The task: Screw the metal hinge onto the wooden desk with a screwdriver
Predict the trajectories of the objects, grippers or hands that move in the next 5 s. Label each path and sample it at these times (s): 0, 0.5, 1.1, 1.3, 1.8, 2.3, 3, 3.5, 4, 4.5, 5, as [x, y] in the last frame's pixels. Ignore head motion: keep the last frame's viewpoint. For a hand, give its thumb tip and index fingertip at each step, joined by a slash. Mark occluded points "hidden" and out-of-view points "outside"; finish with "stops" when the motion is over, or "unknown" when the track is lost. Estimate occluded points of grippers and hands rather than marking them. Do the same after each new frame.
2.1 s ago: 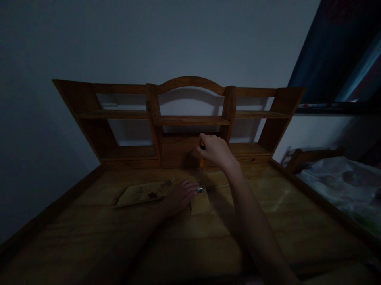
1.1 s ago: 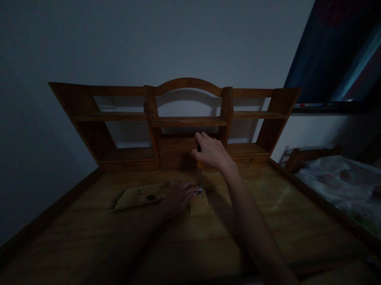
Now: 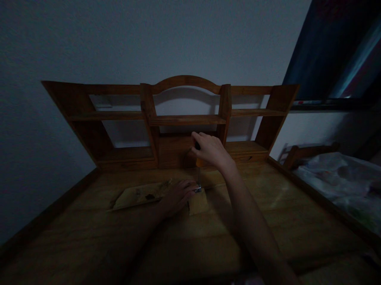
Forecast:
yellow and black screwdriver: [198, 161] [198, 161] [198, 161] [198, 161] [197, 160] [200, 142] [221, 164] [231, 160] [224, 164] stops
left hand: [192, 192]/[200, 187] [193, 192]/[200, 187] [192, 192]/[200, 187] [193, 192]/[200, 187] [193, 193]/[201, 185] [191, 187]/[196, 183] [198, 186]/[204, 186] stops
right hand: [193, 147]/[193, 141] [194, 147]/[194, 141] [193, 149]/[193, 142] [193, 148]/[193, 142] [194, 148]/[192, 141] [200, 133]/[196, 125] [236, 162]/[236, 163] [242, 162]/[240, 163] [236, 162]/[237, 164] stops

